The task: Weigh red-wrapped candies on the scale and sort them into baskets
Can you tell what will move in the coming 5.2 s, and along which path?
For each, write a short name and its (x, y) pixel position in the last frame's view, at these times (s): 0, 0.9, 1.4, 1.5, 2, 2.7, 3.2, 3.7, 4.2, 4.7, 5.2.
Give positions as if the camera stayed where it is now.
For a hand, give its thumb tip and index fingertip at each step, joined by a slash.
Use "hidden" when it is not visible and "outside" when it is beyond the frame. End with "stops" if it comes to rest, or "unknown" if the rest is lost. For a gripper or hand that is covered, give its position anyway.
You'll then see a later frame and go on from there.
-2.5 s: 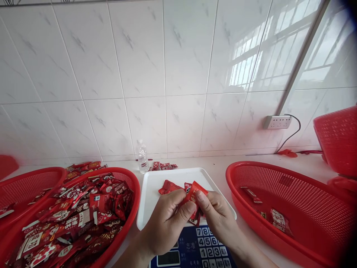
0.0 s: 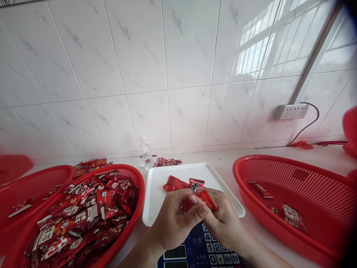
orange-red candy packet: (205, 199) (189, 190) (188, 198) (189, 200) (188, 189) (182, 186) hidden hidden hidden hidden hidden
bunch of red candy packets: (183, 185) (183, 185) (183, 185) (183, 185) (183, 185) (194, 199) (192, 198) (191, 196) (188, 193) (193, 195) (193, 192)
left hand: (208, 205)/(195, 217) (199, 192)/(198, 212) (201, 202)/(202, 222) (201, 203)/(202, 225) (188, 186)/(189, 212) (184, 190)/(185, 182) (185, 199)/(185, 185) (179, 192)/(179, 184) (184, 193)/(180, 180) (188, 201)/(180, 183) (195, 205)/(188, 183)
right hand: (189, 198)/(206, 217) (197, 187)/(201, 214) (199, 195)/(199, 224) (201, 197)/(201, 230) (197, 194)/(198, 221) (198, 183)/(208, 196) (198, 194)/(189, 183) (193, 212)/(184, 185) (195, 206)/(185, 183) (201, 188)/(189, 180) (194, 179)/(186, 171)

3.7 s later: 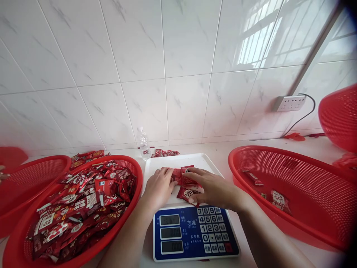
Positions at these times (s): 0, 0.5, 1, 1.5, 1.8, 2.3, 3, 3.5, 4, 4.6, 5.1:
bunch of red candy packets: (187, 184) (185, 181) (189, 183) (189, 180) (187, 179) (186, 177) (237, 153) hidden hidden hidden hidden
dark red candy packet: hidden hidden hidden hidden hidden hidden (167, 171) (171, 177) (166, 185) (190, 175) (192, 177)
left hand: (176, 180)/(176, 173) (180, 182)/(177, 169) (184, 188)/(177, 172) (191, 191)/(184, 172) (187, 188)/(181, 174) (184, 187)/(182, 164) (177, 165)/(170, 156) (179, 166)/(176, 161) (170, 171)/(173, 164) (132, 193)/(141, 186) (125, 185)/(130, 183)
right hand: (189, 198)/(181, 174) (190, 193)/(182, 172) (197, 176)/(186, 169) (190, 168)/(183, 160) (184, 172)/(179, 163) (185, 177)/(178, 166) (246, 154)/(244, 141) (235, 168)/(232, 156) (174, 185)/(165, 170) (189, 169)/(186, 174) (188, 170)/(188, 175)

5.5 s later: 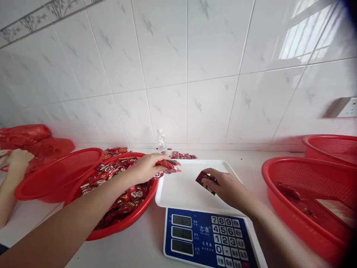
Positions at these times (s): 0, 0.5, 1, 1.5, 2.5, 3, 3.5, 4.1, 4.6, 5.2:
dark red candy packet: (207, 182) (219, 189) (223, 190) (227, 192) (227, 192) (227, 192) (227, 192) (227, 192) hidden hidden
large red snack packet: (167, 165) (193, 182) (193, 177) (232, 173) (224, 177) (230, 177) (229, 172) stops
red and white candy packet: (172, 168) (180, 190) (180, 190) (180, 190) (180, 190) (192, 185) (191, 174) (198, 176) (194, 187) (179, 180)
red candy packet with white lettering: hidden hidden (206, 187) (206, 187) (206, 187) (206, 187) (206, 187) (197, 172) (189, 182) (176, 172)
small maroon candy packet: hidden (207, 171) (207, 171) (207, 171) (207, 171) (207, 171) (207, 171) (208, 173) (208, 174) (200, 171)
left hand: (166, 167)/(174, 164) (184, 204)/(188, 170) (190, 182)/(192, 169) (190, 200)/(186, 170) (205, 176)/(204, 169) (185, 191)/(188, 177) (190, 178)/(188, 164) (201, 175)/(200, 175) (191, 171)/(197, 175) (176, 163)/(178, 170)
right hand: (205, 178)/(203, 180) (216, 177)/(210, 172) (201, 187)/(190, 172) (240, 172)/(229, 167) (224, 172)/(219, 167) (224, 176)/(219, 174) (209, 193)/(200, 186) (210, 184)/(208, 183) (209, 175)/(205, 178) (192, 190)/(190, 177)

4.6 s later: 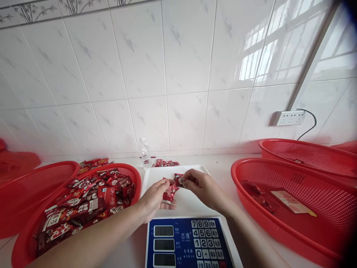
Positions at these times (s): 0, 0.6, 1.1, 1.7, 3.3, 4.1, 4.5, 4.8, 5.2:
red and white candy packet: (169, 194) (156, 189) (155, 191) (163, 191) hidden hidden hidden hidden hidden
red candy packet with white lettering: (171, 190) (158, 181) (160, 184) hidden hidden hidden hidden hidden hidden
small orange-red candy: hidden hidden hidden hidden hidden hidden hidden (123, 171) (166, 174)
red packet with white edges: hidden hidden hidden hidden hidden hidden hidden (119, 185) (155, 196)
left hand: (170, 179)/(177, 182) (157, 172)/(159, 179) (159, 174)/(161, 179) (171, 175)/(171, 180) (38, 166)/(31, 162) (125, 220)/(133, 209) (125, 198)/(126, 198) (127, 176)/(126, 176) (167, 180)/(168, 172)
right hand: (186, 181)/(183, 184) (173, 198)/(171, 185) (178, 193)/(172, 195) (185, 187)/(183, 178) (173, 189)/(169, 183) (174, 192)/(167, 185) (179, 189)/(172, 183) (181, 185)/(176, 179) (188, 185)/(182, 176)

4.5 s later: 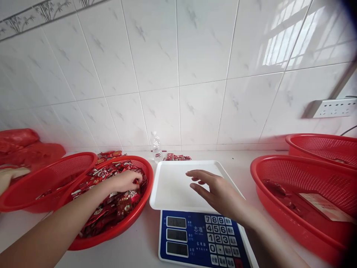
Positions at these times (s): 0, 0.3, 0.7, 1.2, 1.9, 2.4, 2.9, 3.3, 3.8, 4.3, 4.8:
small orange-red candy: hidden (136, 162) (179, 167) (208, 167) (208, 167) (208, 167) (208, 167) (208, 167) (205, 171) (206, 179) (206, 179)
red packet with white edges: hidden (133, 175) (169, 188) (186, 191) stops
dark red candy packet: hidden hidden (172, 169) (190, 182) (194, 183) (196, 184) (198, 184) (198, 181) (202, 185) (209, 196) (208, 195)
red candy packets with white labels: hidden hidden hidden hidden hidden hidden (138, 157) (180, 177) (187, 180) stops
left hand: (138, 188)/(140, 188) (140, 167)/(139, 167) (180, 174)/(181, 166) (191, 196)/(187, 173) (144, 169)/(149, 167) (143, 182)/(146, 184) (135, 155)/(140, 155) (180, 175)/(182, 166) (197, 191)/(185, 162) (182, 175)/(178, 164) (193, 208)/(183, 179)
right hand: (193, 183)/(186, 177) (195, 180)/(190, 173) (202, 180)/(195, 171) (202, 185)/(198, 171) (195, 190)/(188, 186) (199, 190)/(192, 182) (201, 189)/(194, 178) (204, 181)/(200, 170) (207, 186)/(200, 178) (211, 196)/(201, 176) (206, 187)/(199, 176)

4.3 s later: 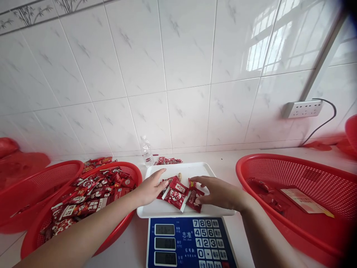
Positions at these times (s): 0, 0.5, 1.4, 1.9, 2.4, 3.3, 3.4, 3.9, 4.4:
small orange-red candy: (192, 183) (192, 183) (184, 181) (184, 181) (184, 181) (184, 181) (185, 181) (190, 178) (195, 175)
dark red candy packet: (196, 199) (194, 199) (194, 199) (194, 199) (194, 199) (194, 199) (194, 199) (193, 195) (188, 195)
left hand: (169, 180)/(166, 168) (179, 214)/(170, 184) (179, 203)/(176, 184) (169, 183)/(171, 176) (178, 201)/(175, 176) (176, 200)/(173, 179) (177, 201)/(174, 179) (177, 201)/(175, 181) (176, 196)/(175, 178)
right hand: (197, 200)/(189, 180) (194, 191)/(187, 179) (199, 197)/(186, 183) (186, 181)/(183, 175) (189, 181)/(183, 180) (197, 185)/(183, 181) (201, 188)/(183, 181) (204, 188)/(188, 180) (198, 177)/(195, 179)

